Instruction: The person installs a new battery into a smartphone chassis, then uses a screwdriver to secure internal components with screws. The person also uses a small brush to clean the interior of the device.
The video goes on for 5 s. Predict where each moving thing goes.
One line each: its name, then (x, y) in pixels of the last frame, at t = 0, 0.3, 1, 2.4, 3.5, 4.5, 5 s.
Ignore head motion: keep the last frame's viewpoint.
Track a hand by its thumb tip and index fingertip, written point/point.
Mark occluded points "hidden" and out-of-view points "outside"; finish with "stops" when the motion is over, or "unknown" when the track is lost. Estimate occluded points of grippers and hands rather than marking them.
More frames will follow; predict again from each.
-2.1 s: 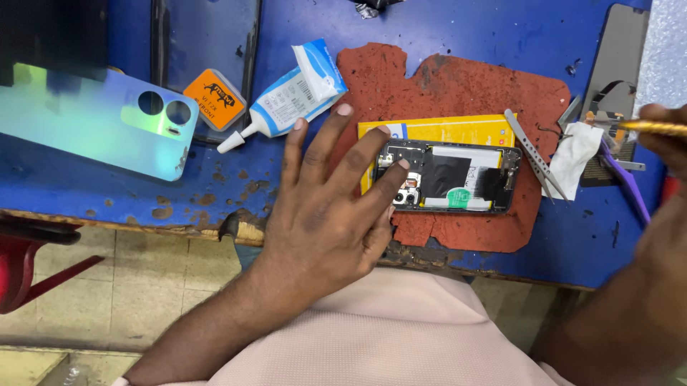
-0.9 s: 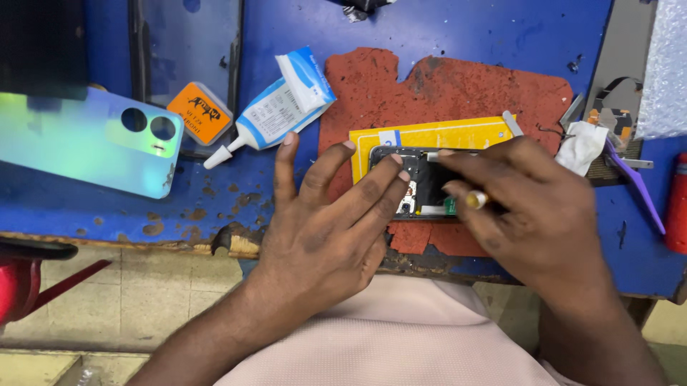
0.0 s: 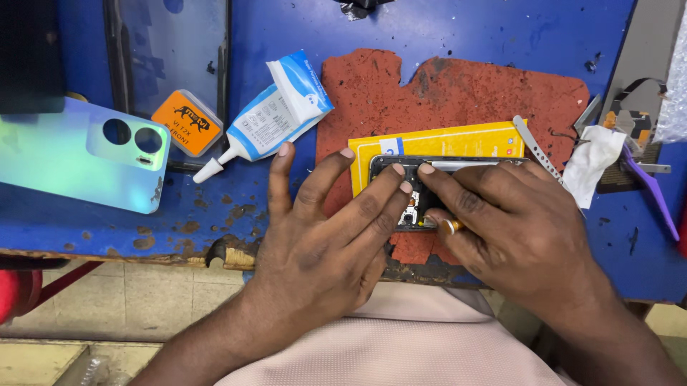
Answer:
gold precision screwdriver: (453, 225) (454, 223) (468, 220) (482, 230) (535, 236) (479, 174) (486, 176)
open smartphone chassis: (442, 193) (441, 191) (444, 193) (457, 192) (463, 186) (456, 189) (456, 187)
left hand: (381, 237)/(402, 189) (382, 234)/(402, 186) (380, 233)/(403, 188) (380, 232)/(412, 189) (389, 228)/(418, 182) (387, 231)/(409, 183) (386, 232)/(409, 183)
right hand: (431, 219)/(425, 171) (432, 216)/(427, 166) (452, 210)/(436, 164) (439, 233)/(455, 181) (497, 205)/(490, 176) (440, 172)/(445, 150) (443, 172)/(446, 154)

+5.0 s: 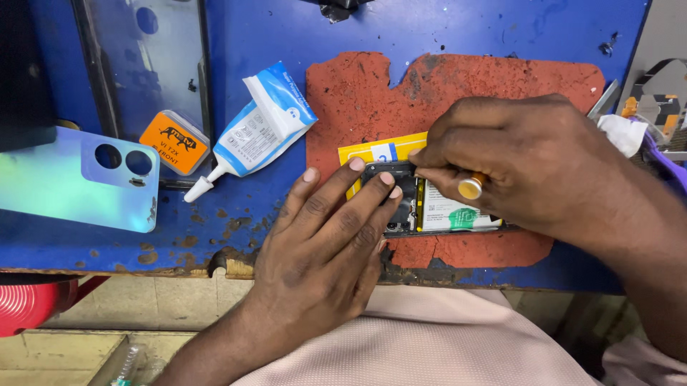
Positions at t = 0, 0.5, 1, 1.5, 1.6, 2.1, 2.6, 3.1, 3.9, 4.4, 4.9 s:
gold precision screwdriver: (473, 186) (470, 210) (457, 200) (612, 173) (592, 180) (523, 205) (517, 214) (522, 203) (517, 206) (597, 210) (599, 220)
open smartphone chassis: (442, 197) (436, 200) (436, 198) (441, 198) (442, 198) (447, 198) (447, 198) (446, 197) (447, 196) (457, 191) (459, 192)
left hand: (373, 245)/(391, 194) (371, 244)/(388, 195) (365, 247)/(388, 196) (366, 245)/(387, 196) (369, 245)/(389, 195) (374, 246)/(396, 195) (374, 247)/(396, 196) (374, 244)/(397, 195) (376, 243)/(401, 192) (381, 233)/(399, 188) (384, 230)/(400, 188)
right hand: (426, 182)/(430, 162) (445, 187)/(415, 161) (438, 193)/(420, 164) (543, 161)/(513, 147) (632, 169)/(533, 157) (464, 194)/(488, 181) (457, 196)/(488, 189) (462, 196)/(488, 184) (463, 196)/(484, 182) (545, 203)/(553, 188) (565, 216)/(581, 195)

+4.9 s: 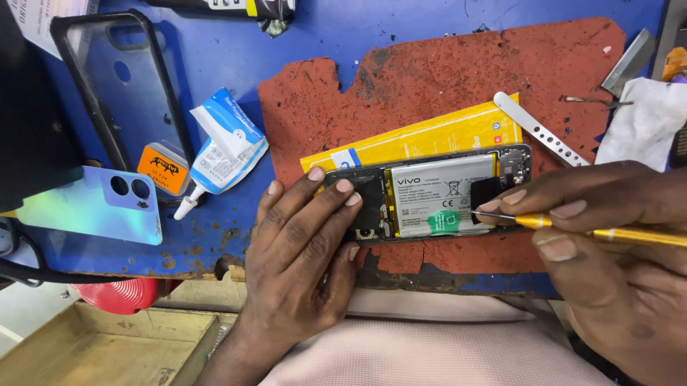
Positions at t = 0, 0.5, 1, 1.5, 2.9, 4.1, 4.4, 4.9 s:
gold precision screwdriver: (590, 231) (581, 233) (440, 327) (418, 320) (422, 324) (420, 275) (390, 258) (389, 252)
open smartphone chassis: (427, 197) (423, 201) (409, 211) (403, 212) (395, 215) (373, 222) (364, 233) (364, 237)
left hand: (348, 242)/(353, 199) (345, 244)/(328, 195) (345, 249)/(298, 206) (339, 251)/(290, 205) (333, 262)/(353, 229) (342, 270)/(352, 235) (332, 274)/(337, 237) (325, 273)/(313, 233)
right hand: (548, 224)/(564, 198) (544, 226)/(560, 207) (420, 281)/(389, 244) (412, 272)/(380, 238) (407, 277)/(374, 251) (388, 219)/(353, 187) (358, 217)/(344, 195) (356, 220)/(355, 197)

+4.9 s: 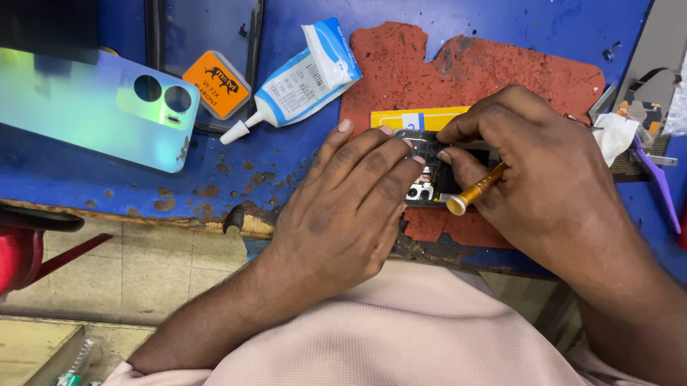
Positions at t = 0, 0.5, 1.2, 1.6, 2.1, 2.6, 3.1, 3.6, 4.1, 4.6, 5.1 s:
gold precision screwdriver: (481, 186) (471, 163) (603, 138) (587, 178) (495, 184) (483, 184) (451, 176) (446, 179) (570, 143) (445, 204) (524, 173)
open smartphone chassis: (462, 170) (465, 175) (458, 171) (460, 172) (461, 172) (459, 172) (456, 173) (456, 169) (450, 171) (447, 168) (454, 168)
left hand: (398, 211)/(415, 162) (397, 211)/(413, 158) (400, 205)/(403, 134) (399, 212)/(405, 132) (396, 209)/(394, 129) (394, 209)/(394, 129) (394, 207)/(396, 130) (394, 210)/(397, 141) (376, 200)/(374, 143) (394, 219)/(373, 135) (396, 223)/(386, 138)
right hand: (447, 160)/(459, 137) (480, 168)/(460, 130) (570, 155)/(575, 121) (562, 186)/(625, 152) (475, 185)/(519, 163) (458, 186)/(492, 167) (439, 191)/(457, 175) (426, 186)/(444, 179) (507, 142)/(505, 119) (451, 190)/(407, 148) (478, 144)/(478, 127)

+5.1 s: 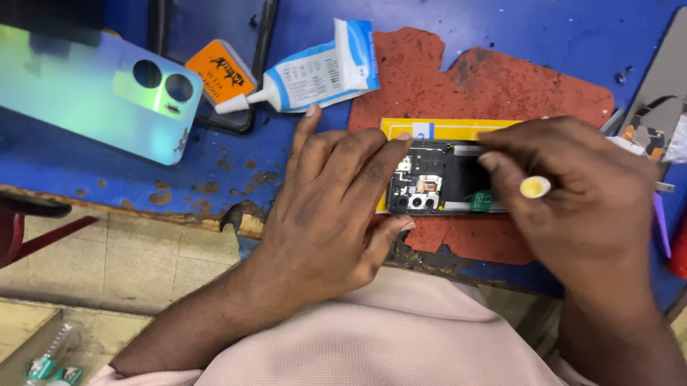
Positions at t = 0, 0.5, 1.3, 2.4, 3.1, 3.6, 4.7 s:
gold precision screwdriver: (535, 187) (504, 191) (513, 175) (513, 206) (486, 215) (498, 228) (488, 293)
left hand: (401, 228)/(400, 142) (399, 222)/(412, 164) (400, 223)/(404, 163) (397, 214)/(394, 144) (400, 215)/(401, 147) (395, 215)/(401, 147) (410, 214)/(398, 151)
right hand: (490, 154)/(492, 138) (452, 185)/(476, 150) (449, 176)/(469, 158) (449, 175)/(464, 175) (461, 178)/(444, 148) (461, 189)/(451, 162) (446, 249)/(443, 222)

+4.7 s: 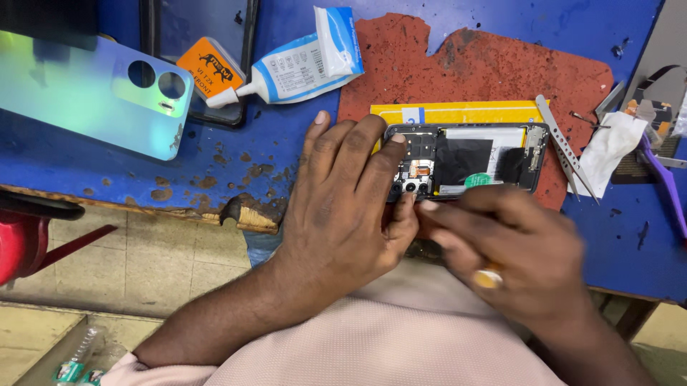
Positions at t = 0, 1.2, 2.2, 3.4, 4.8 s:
gold precision screwdriver: (488, 277) (459, 183) (452, 181) (514, 142) (441, 125)
right hand: (445, 235)/(442, 207) (443, 187)/(474, 171) (422, 182)/(438, 172) (452, 152)/(512, 115) (413, 142)/(433, 118)

